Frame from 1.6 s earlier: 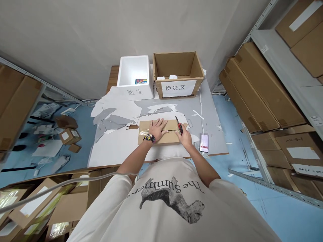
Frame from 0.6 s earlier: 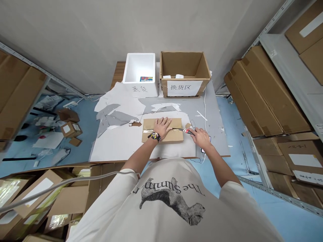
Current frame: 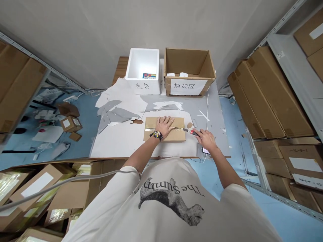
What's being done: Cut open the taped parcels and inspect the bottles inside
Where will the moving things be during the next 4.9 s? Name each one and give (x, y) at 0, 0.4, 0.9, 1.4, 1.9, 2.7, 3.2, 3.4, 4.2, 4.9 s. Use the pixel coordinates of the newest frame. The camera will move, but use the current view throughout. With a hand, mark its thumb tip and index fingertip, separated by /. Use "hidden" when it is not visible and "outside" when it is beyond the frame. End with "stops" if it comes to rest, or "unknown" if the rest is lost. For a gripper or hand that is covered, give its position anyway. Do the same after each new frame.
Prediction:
red and black utility knife: (193, 132) (191, 132) (191, 133) (194, 135) (191, 132) (188, 132) (190, 128) (193, 128) (149, 130) (148, 138)
left hand: (174, 127)/(174, 119) (174, 126)/(174, 118) (175, 127)/(175, 119) (179, 127)/(180, 119) (179, 125)/(179, 118) (176, 130)/(177, 123) (176, 133)/(178, 126) (177, 133)/(178, 124) (151, 131)/(154, 129) (144, 139)/(150, 139)
right hand: (196, 136)/(193, 129) (192, 136)/(191, 128) (194, 136)/(192, 129) (196, 138)/(195, 132) (193, 136)/(192, 130) (192, 134)/(188, 129) (192, 131)/(189, 125) (196, 132)/(193, 126) (153, 139)/(149, 134) (151, 142)/(157, 132)

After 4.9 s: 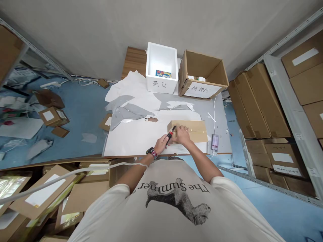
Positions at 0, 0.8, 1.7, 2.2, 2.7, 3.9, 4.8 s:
red and black utility knife: (170, 135) (165, 137) (164, 136) (162, 141) (149, 136) (152, 129) (147, 138)
left hand: (169, 136)/(170, 136) (164, 137)/(166, 140) (163, 137)/(164, 138) (162, 141)/(161, 145) (149, 138)/(149, 136) (153, 132)/(152, 125) (172, 130)/(171, 128)
right hand: (172, 139)/(176, 130) (177, 145)/(178, 134) (175, 143)/(178, 133) (178, 131)/(177, 132) (181, 128)/(179, 126) (178, 129)/(175, 123) (204, 127)/(200, 129)

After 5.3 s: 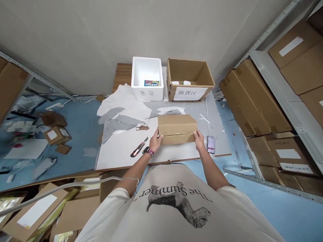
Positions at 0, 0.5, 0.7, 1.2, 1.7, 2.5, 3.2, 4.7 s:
small brown cardboard parcel: (177, 129) (175, 130) (175, 129) (176, 130) (176, 137) stops
red and black utility knife: (139, 147) (139, 147) (139, 147) (139, 147) (139, 147) (136, 140) (177, 137) (206, 137)
left hand: (164, 136)/(161, 128) (159, 139)/(159, 137) (161, 135)/(159, 134) (164, 140)/(160, 134) (161, 151)/(161, 144) (140, 138)/(142, 140) (165, 144)/(159, 135) (162, 144)/(158, 138)
right hand: (194, 131)/(193, 129) (194, 139)/(191, 138) (194, 135)/(191, 135) (190, 139)/(192, 136) (187, 150)/(188, 146) (196, 136)/(194, 132) (179, 141)/(175, 135) (213, 139)/(203, 137)

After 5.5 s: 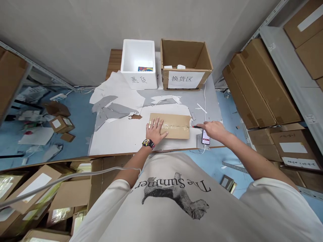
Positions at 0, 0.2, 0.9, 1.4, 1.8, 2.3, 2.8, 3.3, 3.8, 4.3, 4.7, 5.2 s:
small brown cardboard parcel: (169, 126) (169, 127) (168, 126) (160, 123) stops
red and black utility knife: (200, 126) (200, 126) (195, 121) (183, 119) (190, 122) (182, 120) (185, 122) (187, 123) (193, 121) (184, 121) (190, 125) (190, 132)
left hand: (167, 132)/(163, 120) (167, 132)/(163, 120) (166, 132)/(163, 120) (170, 136)/(171, 123) (173, 137)/(175, 123) (167, 123)/(169, 114) (168, 121)/(168, 113) (167, 121)/(168, 114) (173, 132)/(174, 122) (172, 136)/(174, 122) stops
right hand: (208, 128)/(197, 126) (208, 129)/(197, 126) (195, 125)/(197, 120) (183, 123)/(181, 121) (191, 126)/(189, 126) (175, 126)/(183, 118) unknown

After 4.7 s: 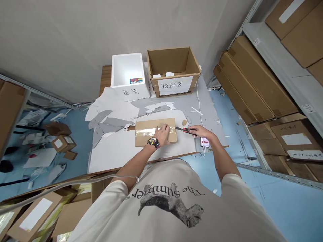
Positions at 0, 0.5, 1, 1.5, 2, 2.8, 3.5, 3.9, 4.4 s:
red and black utility knife: (186, 130) (187, 138) (194, 122) (119, 139) (120, 144) (118, 150) (123, 146) (125, 139) (126, 147)
left hand: (169, 143)/(170, 130) (170, 143)/(171, 130) (169, 135)/(166, 124) (125, 138)/(125, 135) (126, 145)/(132, 139) (125, 150)/(133, 146) (127, 149)/(132, 143) (125, 143)/(131, 136) (128, 153)/(130, 144)
right hand: (190, 132)/(186, 132) (188, 138)/(187, 138) (191, 129)/(195, 120) (144, 145)/(145, 135) (149, 149)/(148, 136) (146, 138)/(148, 134) (148, 133)/(148, 125) (147, 134)/(147, 126) (146, 132)/(145, 126)

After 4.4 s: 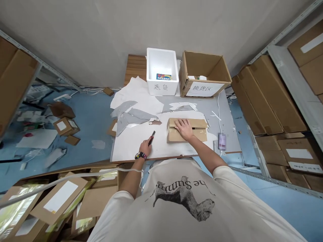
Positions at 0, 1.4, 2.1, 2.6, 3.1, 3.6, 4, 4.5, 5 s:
small brown cardboard parcel: (187, 130) (188, 131) (188, 130) (186, 132) (186, 125) (187, 121) (186, 119) (190, 118) (191, 121)
bottle with green and pink label: hidden (182, 129) (182, 129) (182, 129) (182, 129) (182, 129) (182, 129) (181, 123) (186, 118)
left hand: (150, 145)/(151, 137) (181, 140)/(181, 137) (172, 138)/(173, 130) (167, 146)/(170, 124) (172, 146)/(173, 135) (171, 139)/(170, 137) (174, 131)/(174, 123) (181, 130)/(181, 122) (187, 123)/(186, 116)
right hand: (176, 127)/(174, 122) (192, 142)/(189, 144) (197, 141)/(200, 129) (196, 130)/(197, 118) (196, 114)/(194, 105) (199, 104)/(198, 107) (199, 102)/(203, 96) (207, 116)/(204, 110) (204, 117)/(200, 114)

